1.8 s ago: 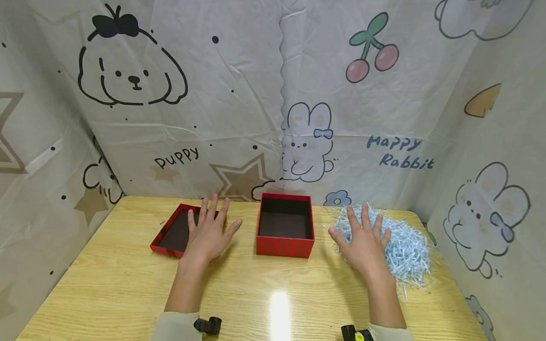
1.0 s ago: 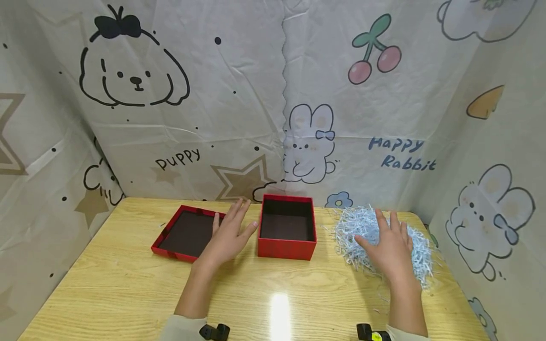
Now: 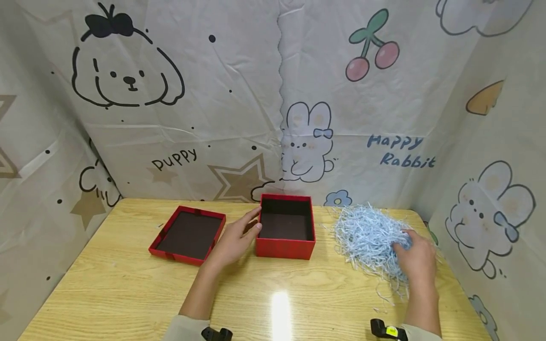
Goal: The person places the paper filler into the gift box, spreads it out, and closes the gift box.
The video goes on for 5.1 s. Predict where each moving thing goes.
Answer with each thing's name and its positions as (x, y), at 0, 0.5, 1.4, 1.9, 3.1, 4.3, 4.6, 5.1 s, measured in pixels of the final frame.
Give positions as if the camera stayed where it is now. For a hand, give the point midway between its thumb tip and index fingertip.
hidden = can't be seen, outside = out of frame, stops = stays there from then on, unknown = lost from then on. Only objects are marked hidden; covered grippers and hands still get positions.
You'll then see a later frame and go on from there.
clump of light blue shredded paper: (379, 242) (380, 240) (389, 236) (393, 232) (351, 165) (288, 204) (280, 212) (273, 222)
right hand: (397, 235) (405, 231) (422, 219) (421, 207) (366, 136) (301, 179) (292, 194) (278, 212)

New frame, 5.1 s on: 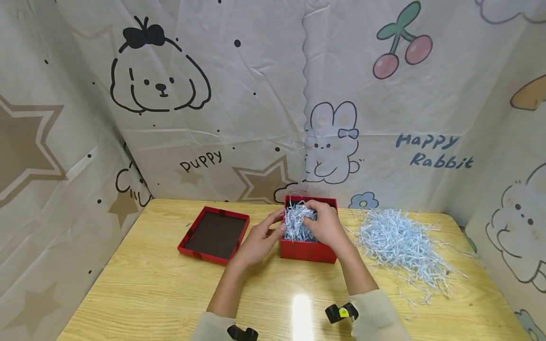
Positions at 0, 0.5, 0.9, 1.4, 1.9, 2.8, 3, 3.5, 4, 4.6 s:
clump of light blue shredded paper: hidden hidden hidden hidden (391, 239) (401, 236) (404, 233) (399, 243) (396, 242) (401, 239)
right hand: (302, 214) (304, 218) (305, 211) (335, 206) (393, 211) (415, 220) (419, 216) (418, 213) (404, 224) (417, 216)

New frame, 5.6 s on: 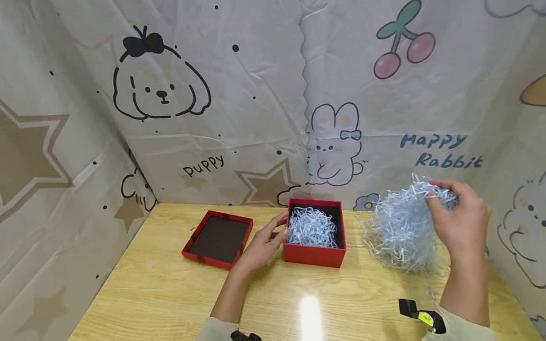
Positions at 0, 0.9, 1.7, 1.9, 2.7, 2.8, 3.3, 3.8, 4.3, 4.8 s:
clump of light blue shredded paper: (408, 220) (407, 167) (316, 197) (310, 211) (308, 225) (308, 226) (315, 228) stops
clump of light blue shredded paper: hidden (392, 256) (392, 256) (392, 256) (392, 256) (392, 256) (392, 256) (392, 256) (392, 256) (380, 252)
right hand: (429, 188) (404, 154) (319, 183) (314, 196) (309, 216) (311, 215) (342, 211) (402, 215) (424, 224) (393, 231)

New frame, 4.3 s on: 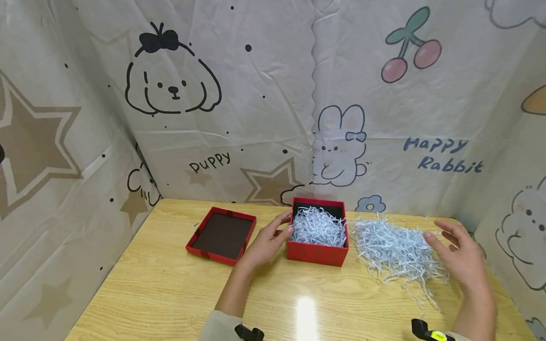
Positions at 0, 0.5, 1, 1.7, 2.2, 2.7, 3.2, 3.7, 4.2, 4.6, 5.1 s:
clump of light blue shredded paper: (395, 249) (390, 244) (388, 243) (399, 240) (402, 237) (407, 233) (407, 221) (374, 205) (357, 195) (335, 200) (318, 222)
right hand: (425, 225) (394, 231) (400, 237) (411, 223) (418, 218) (416, 210) (409, 193) (388, 176) (361, 164) (341, 165) (323, 195)

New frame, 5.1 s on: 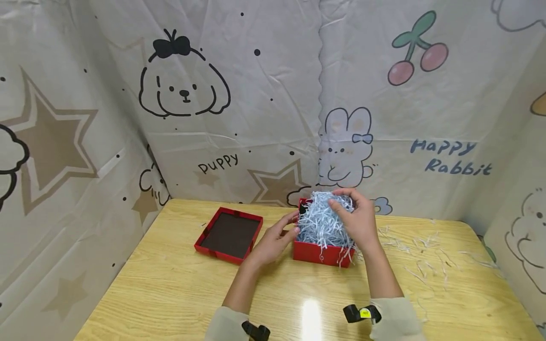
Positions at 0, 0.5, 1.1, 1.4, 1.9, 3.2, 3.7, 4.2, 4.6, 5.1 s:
clump of light blue shredded paper: (325, 220) (317, 226) (313, 229) (313, 229) (323, 227) (318, 232) stops
right hand: (329, 196) (314, 209) (307, 223) (308, 220) (323, 203) (305, 222) (315, 225) (317, 219) (320, 207) (309, 212)

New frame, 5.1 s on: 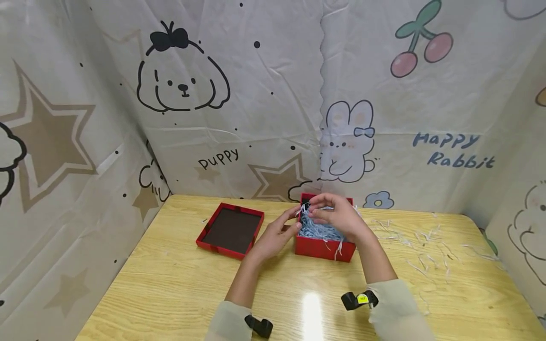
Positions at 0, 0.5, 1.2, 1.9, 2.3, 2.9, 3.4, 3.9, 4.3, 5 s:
small wisp of blue paper scraps: (424, 246) (424, 246) (424, 246) (424, 246) (424, 246) (390, 237) (377, 237) (375, 239) (374, 240) (382, 226)
right hand: (310, 207) (314, 218) (322, 205) (415, 222) (450, 237) (392, 222) (359, 234) (355, 239) (363, 239) (372, 224)

